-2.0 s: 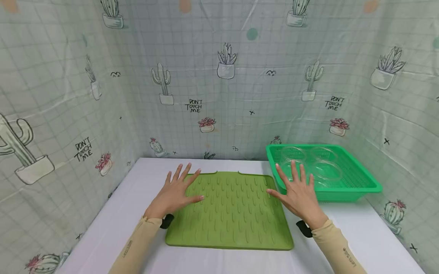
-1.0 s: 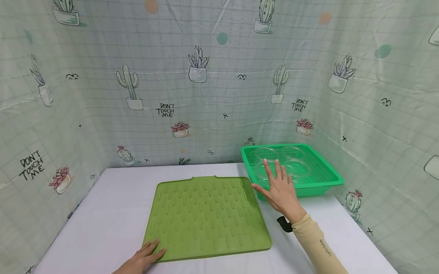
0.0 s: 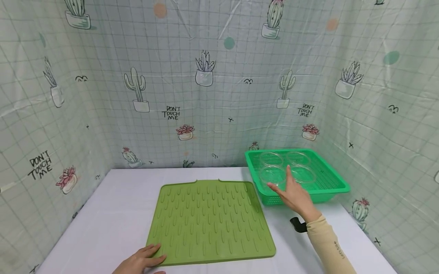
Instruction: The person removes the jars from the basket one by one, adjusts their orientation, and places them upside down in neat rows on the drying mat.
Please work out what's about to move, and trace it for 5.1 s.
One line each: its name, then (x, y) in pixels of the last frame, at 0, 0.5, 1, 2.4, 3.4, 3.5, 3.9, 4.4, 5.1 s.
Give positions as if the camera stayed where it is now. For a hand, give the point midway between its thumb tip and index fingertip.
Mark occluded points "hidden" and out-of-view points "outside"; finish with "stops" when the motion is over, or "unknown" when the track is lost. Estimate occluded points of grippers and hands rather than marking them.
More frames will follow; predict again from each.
clear plastic jar: (272, 184) (272, 184) (271, 184) (274, 170) (248, 170) (245, 171) (237, 175) (237, 176) (234, 178)
left hand: (170, 262) (171, 262) (171, 262) (169, 260) (168, 260) (168, 259) (168, 259) (167, 259) (174, 176)
right hand: (280, 174) (280, 179) (275, 178) (277, 163) (247, 167) (244, 169) (236, 174) (234, 175) (230, 178)

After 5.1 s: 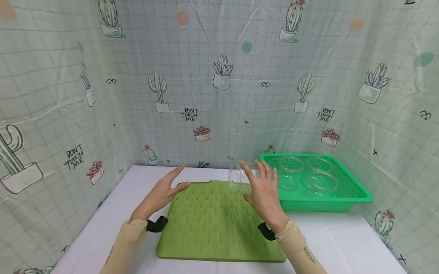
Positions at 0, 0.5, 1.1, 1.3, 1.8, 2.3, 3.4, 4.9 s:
clear plastic jar: (247, 179) (246, 180) (240, 182) (240, 181) (236, 181) (234, 179) (236, 181) (216, 181)
left hand: (190, 174) (224, 171) (234, 177) (234, 177) (229, 175) (221, 172) (223, 174) (184, 251)
right hand: (244, 179) (243, 180) (238, 184) (238, 184) (236, 182) (255, 163) (252, 169) (220, 168)

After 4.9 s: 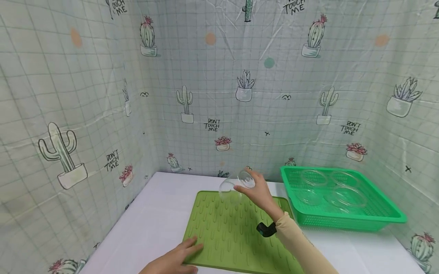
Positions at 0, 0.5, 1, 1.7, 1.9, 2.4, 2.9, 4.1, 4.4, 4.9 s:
clear plastic jar: (237, 188) (222, 192) (216, 195) stops
right hand: (241, 176) (221, 183) (212, 189) (211, 190) (212, 189) (220, 191) (242, 197) (312, 175) (317, 170) (316, 170)

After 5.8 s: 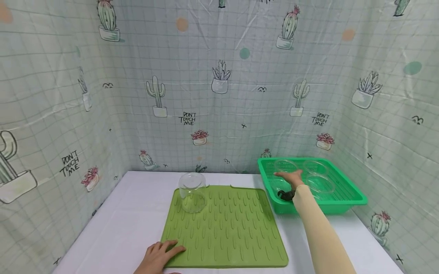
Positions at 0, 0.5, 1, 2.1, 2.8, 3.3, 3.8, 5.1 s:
clear plastic jar: (285, 176) (286, 175) (288, 172) (271, 170) (259, 177) (254, 181) (251, 185) (242, 191)
left hand: (188, 256) (189, 257) (189, 257) (189, 258) (190, 257) (189, 258) (203, 202) (232, 186)
right hand: (290, 170) (291, 167) (291, 162) (268, 162) (254, 174) (248, 178) (244, 183) (234, 195)

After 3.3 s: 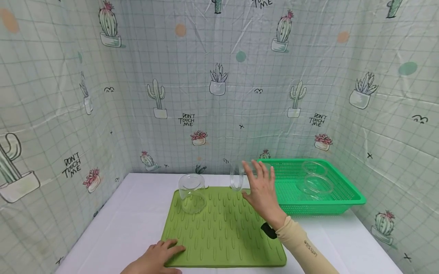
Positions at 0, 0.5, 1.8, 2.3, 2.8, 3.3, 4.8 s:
clear plastic jar: (248, 179) (246, 182) (237, 188) (232, 188) (236, 188) (237, 188) (231, 191)
left hand: (187, 255) (201, 200) (228, 185) (221, 185) (223, 184) (223, 184) (191, 255)
right hand: (244, 177) (240, 183) (230, 194) (256, 166) (253, 177) (252, 178) (229, 183)

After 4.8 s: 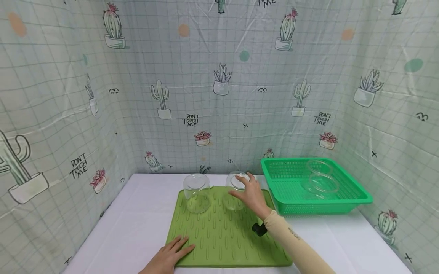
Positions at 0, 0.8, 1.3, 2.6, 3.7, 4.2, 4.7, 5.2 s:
clear plastic jar: (320, 193) (320, 193) (320, 193) (320, 193) (313, 185) (305, 177) (288, 179) (266, 189)
right hand: (234, 183) (231, 181) (262, 170) (326, 184) (314, 175) (304, 166) (279, 169) (255, 186)

